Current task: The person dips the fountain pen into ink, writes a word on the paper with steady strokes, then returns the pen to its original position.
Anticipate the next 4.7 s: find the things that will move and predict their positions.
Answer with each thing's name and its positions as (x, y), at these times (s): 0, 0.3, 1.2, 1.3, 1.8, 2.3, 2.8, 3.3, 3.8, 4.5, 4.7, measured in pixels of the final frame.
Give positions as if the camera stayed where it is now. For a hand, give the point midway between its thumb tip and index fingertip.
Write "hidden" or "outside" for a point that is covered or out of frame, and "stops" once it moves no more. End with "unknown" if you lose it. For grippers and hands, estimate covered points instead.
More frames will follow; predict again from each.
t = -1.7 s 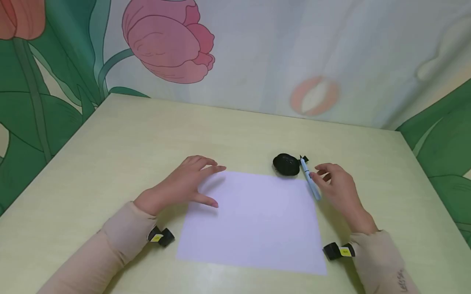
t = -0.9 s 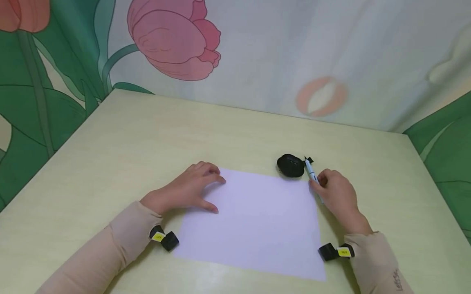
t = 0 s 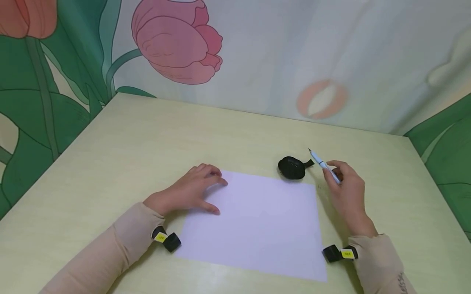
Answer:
light blue fountain pen: (325, 167) (326, 167) (336, 168) (336, 168) (327, 168) (324, 164) (317, 165) stops
right hand: (319, 165) (321, 165) (329, 163) (330, 162) (318, 163) (313, 158) (305, 162) (308, 164) (304, 165) stops

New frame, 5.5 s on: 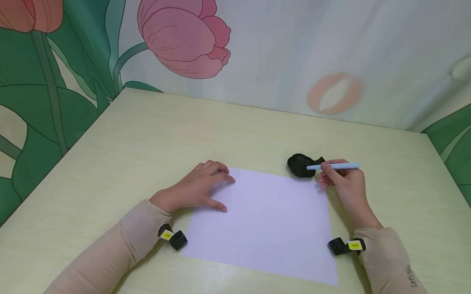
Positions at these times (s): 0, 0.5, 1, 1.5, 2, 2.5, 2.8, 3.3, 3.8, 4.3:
light blue fountain pen: (331, 167) (337, 165) (336, 162) (329, 167) (303, 183) (294, 190) (291, 193) stops
right hand: (315, 164) (320, 161) (315, 157) (303, 160) (278, 175) (271, 184) (270, 187) stops

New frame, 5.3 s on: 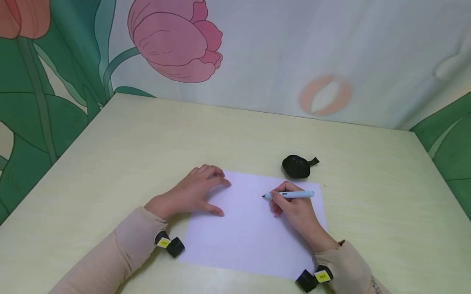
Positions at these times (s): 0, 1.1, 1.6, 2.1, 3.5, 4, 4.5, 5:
light blue fountain pen: (288, 195) (291, 195) (293, 194) (295, 194) (299, 193) (299, 193) stops
right hand: (269, 191) (272, 190) (274, 190) (277, 189) (281, 189) (282, 189) stops

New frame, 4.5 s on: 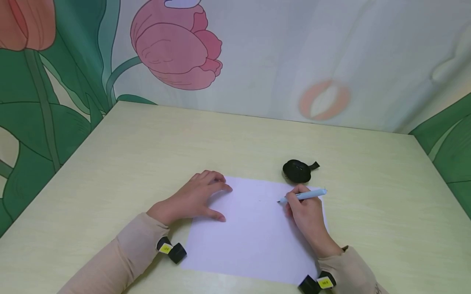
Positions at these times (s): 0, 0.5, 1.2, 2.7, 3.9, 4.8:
light blue fountain pen: (302, 196) (303, 196) (305, 196) (295, 198) stops
right hand: (284, 193) (286, 193) (287, 192) (274, 190) (274, 194) (275, 196)

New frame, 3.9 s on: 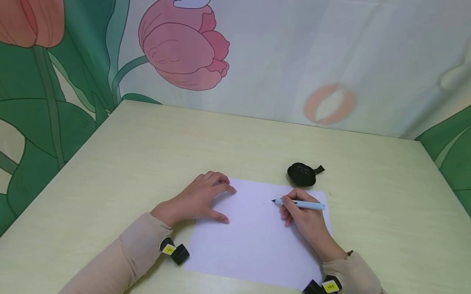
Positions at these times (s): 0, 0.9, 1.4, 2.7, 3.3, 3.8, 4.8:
light blue fountain pen: (299, 203) (299, 205) (298, 206) (295, 210) (294, 211) (292, 211) (290, 212)
right hand: (279, 196) (280, 199) (279, 200) (276, 204) (274, 206) (274, 207) (271, 208)

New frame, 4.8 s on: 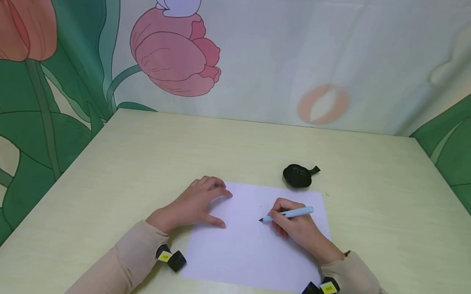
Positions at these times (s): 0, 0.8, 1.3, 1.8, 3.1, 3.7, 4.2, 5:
light blue fountain pen: (286, 214) (286, 215) (290, 210) (296, 206) (295, 206) (296, 206) (298, 207) (302, 206)
right hand: (267, 211) (267, 210) (270, 206) (276, 198) (277, 200) (278, 201) (280, 201) (285, 202)

